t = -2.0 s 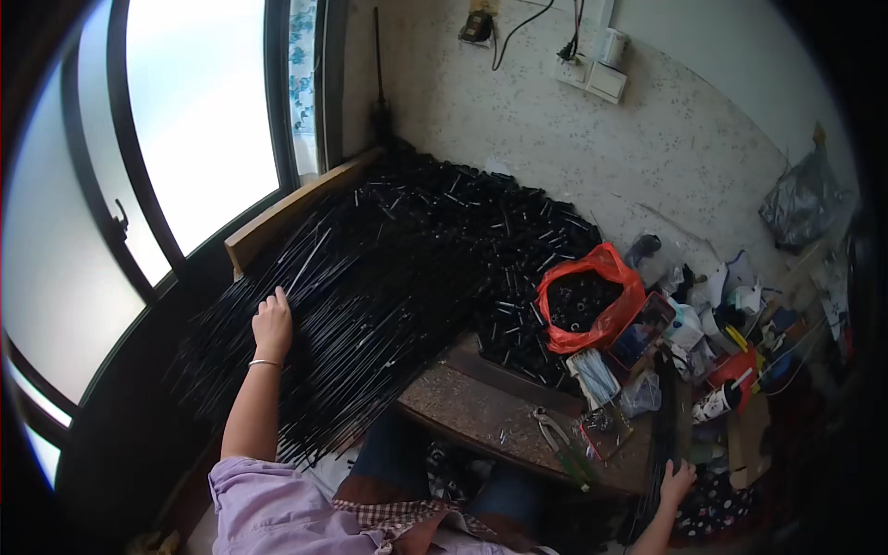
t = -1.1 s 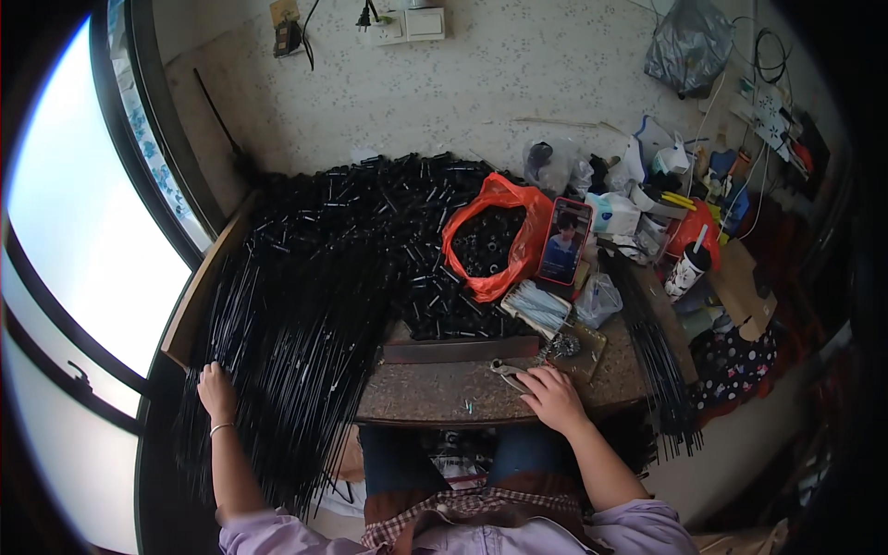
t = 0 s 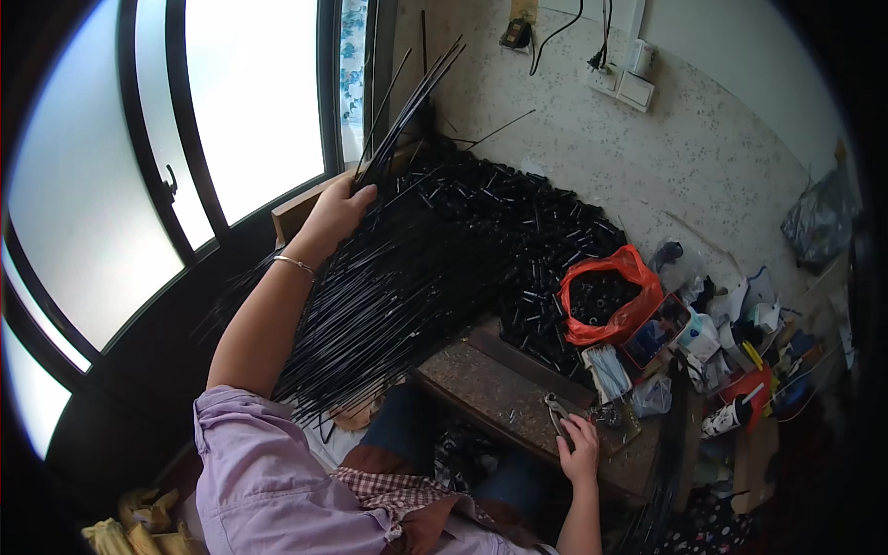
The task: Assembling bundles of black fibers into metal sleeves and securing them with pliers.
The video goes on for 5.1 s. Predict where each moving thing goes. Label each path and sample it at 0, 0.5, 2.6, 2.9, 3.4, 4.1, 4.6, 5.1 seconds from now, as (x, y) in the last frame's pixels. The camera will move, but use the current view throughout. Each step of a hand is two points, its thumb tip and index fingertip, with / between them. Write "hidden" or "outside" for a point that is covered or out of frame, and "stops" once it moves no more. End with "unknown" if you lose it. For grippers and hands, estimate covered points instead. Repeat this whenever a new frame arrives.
bundle of thin black rods: (375, 169) (527, 249) (567, 346) (554, 363) (558, 335) (557, 319) (573, 350) (534, 406)
green-handled pliers: (566, 433) (581, 441) stops
left hand: (376, 186)/(368, 200) (534, 284)/(528, 292) (285, 276)/(282, 276) (528, 361)/(526, 363) (538, 351)/(533, 352) (558, 351)/(561, 344) (565, 399)/(576, 393) (518, 438)/(532, 420)
right hand: (561, 438)/(566, 421) (573, 451)/(578, 437) (542, 439)/(538, 428) (533, 432)/(529, 427) (542, 420)/(534, 417) (532, 376)/(554, 359) (541, 429)/(520, 416) (618, 350)/(582, 343)

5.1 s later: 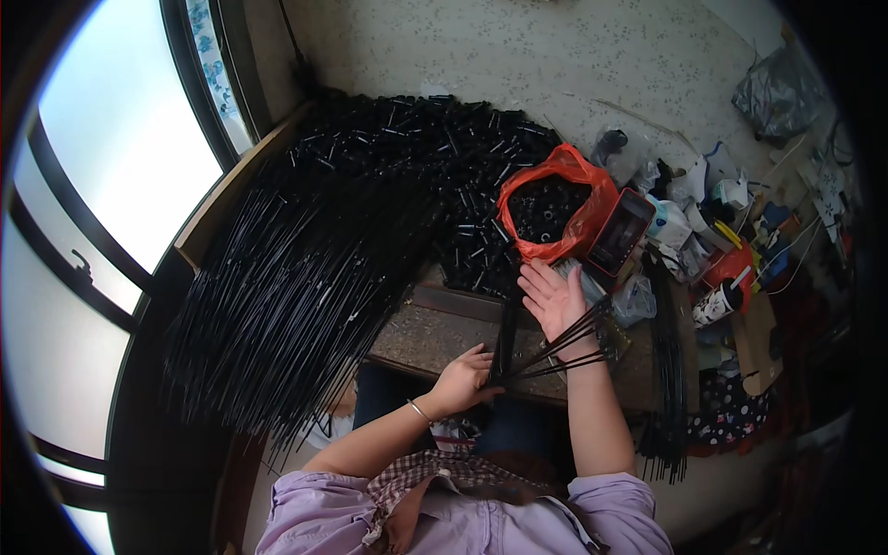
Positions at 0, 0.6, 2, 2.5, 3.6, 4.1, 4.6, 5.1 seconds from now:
bundle of thin black rods: (508, 354) (500, 357) (503, 332) (502, 319) (498, 337) (497, 343) (484, 372) (473, 378)
thin metal wire: hidden hidden hidden (548, 337) (545, 369) (520, 371) hidden hidden
left hand: (503, 390)/(511, 368) (490, 412)/(509, 403) (526, 396)/(537, 383) (533, 354)/(540, 340) (533, 395)/(540, 371) (532, 393)/(533, 373) (480, 402)/(501, 350) (460, 406)/(487, 365)
right hand: (585, 271)/(541, 270) (529, 294)/(507, 292) (575, 295)/(578, 294) (565, 344)/(559, 330) (559, 375)/(549, 366) (534, 383)/(520, 354) (498, 397)/(484, 400) (577, 287)/(578, 285)

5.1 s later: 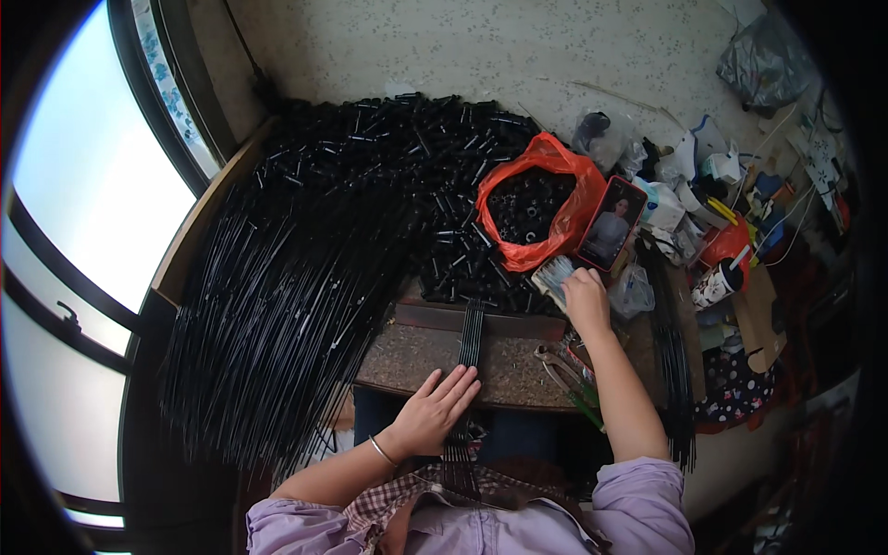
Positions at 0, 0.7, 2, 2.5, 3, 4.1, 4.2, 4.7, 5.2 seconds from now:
bundle of thin black rods: (465, 395) (462, 407) (464, 407) (466, 404) (466, 400) (466, 412) stops
left hand: (454, 424)/(478, 381) (453, 432)/(476, 382) (451, 434)/(478, 384) (458, 433)/(478, 384) (455, 432)/(480, 383) (451, 438)/(476, 394) (452, 435)/(478, 395) (452, 443)/(477, 395) (449, 445)/(479, 393)
right hand: (566, 287)/(567, 283) (506, 321)/(500, 317) (511, 321)/(504, 318) (515, 315)/(506, 313) (490, 312)/(492, 303) (511, 317)/(507, 316) (510, 316)/(506, 315) (504, 318)/(501, 315) (499, 314)/(499, 307)

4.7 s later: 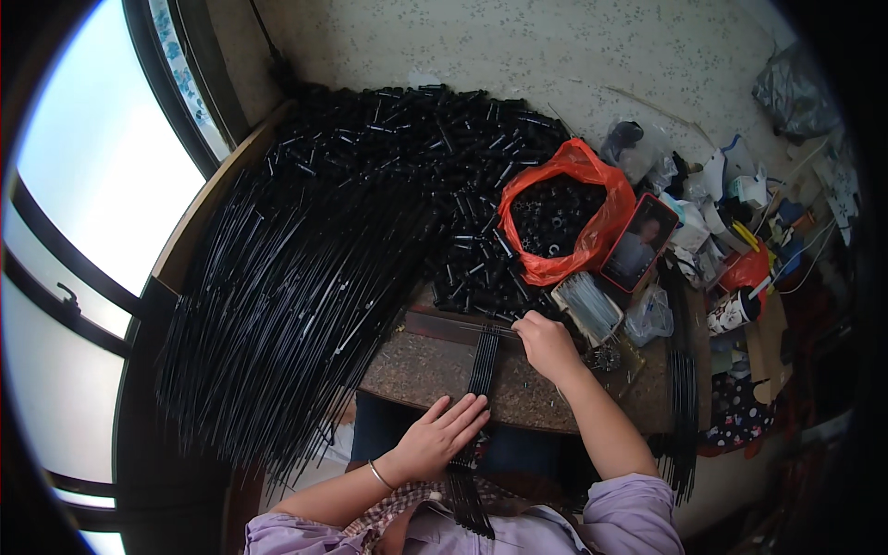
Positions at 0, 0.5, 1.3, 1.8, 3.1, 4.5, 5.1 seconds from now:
bundle of thin black rods: (473, 427) (472, 430) (477, 420) (594, 537) (515, 444) (485, 474) (473, 499)
thin metal wire: (497, 329) (489, 327) (486, 343) (496, 470) hidden hidden (499, 421)
black tubular sleeve: hidden hidden hidden hidden hidden (456, 306) (437, 372)
left hand: (454, 457)/(486, 411) (451, 459)/(487, 410) (479, 475)/(487, 415) (486, 471)/(518, 445) (526, 456)/(539, 443) (464, 318)/(461, 303) (462, 369)/(461, 366)
right hand: (521, 332)/(518, 329) (515, 328)/(516, 321) (506, 495)/(466, 431) unknown

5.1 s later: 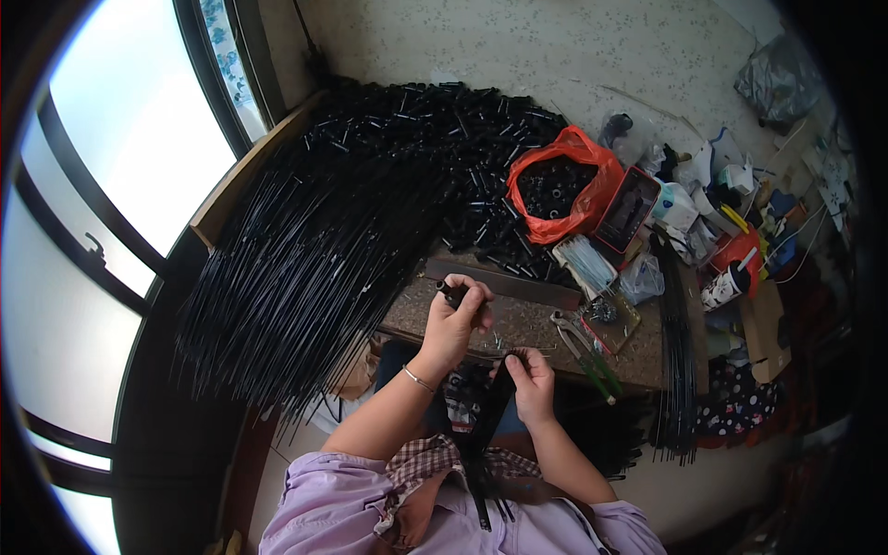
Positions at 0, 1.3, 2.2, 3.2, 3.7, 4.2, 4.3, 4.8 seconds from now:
black tubular sleeve: (455, 294) (450, 343) (471, 358) (491, 326) (492, 325) (482, 336) (478, 339) (484, 343)
left hand: (477, 289)/(475, 291) (477, 353)/(481, 337) (484, 358)/(483, 339) (496, 315)/(515, 306) (494, 341)/(500, 318) (479, 349)/(481, 338) (477, 352)/(482, 341) (486, 359)/(488, 348)
right hand: (510, 358)/(507, 355) (497, 359)/(505, 353) (496, 359)/(496, 354) (492, 371)/(487, 370) (492, 371)/(485, 370) (490, 371)/(486, 371) (486, 370)/(484, 373) (489, 380)/(482, 377)

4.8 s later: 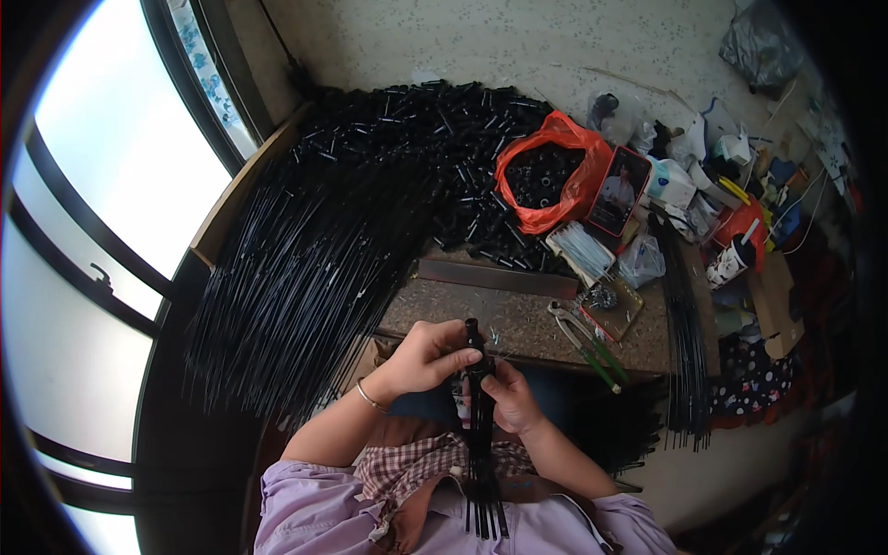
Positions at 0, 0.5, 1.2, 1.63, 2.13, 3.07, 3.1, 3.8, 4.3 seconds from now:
bundle of thin black rods: (481, 447) (468, 443) (498, 387) (481, 380) (465, 387) (454, 377) (454, 377) (449, 378) (446, 383)
black tubular sleeve: (475, 341) (508, 359) (542, 312) (501, 338) (478, 363) (472, 338) (472, 339) (465, 334) (458, 346)
left hand: (477, 357)/(479, 346) (483, 384)/(490, 365) (485, 399)/(505, 318) (499, 380)/(495, 347) (471, 386)/(475, 365) (465, 368)/(467, 341) (465, 368)/(466, 341) (465, 363)/(462, 336) (453, 374)/(460, 347)
right hand: (484, 377)/(478, 375) (505, 390)/(491, 375) (527, 350)/(523, 345) (499, 370)/(501, 357) (479, 388)/(482, 374) (473, 377)/(479, 366) (472, 377)/(478, 366) (469, 367)/(477, 360) (465, 375)/(473, 359)

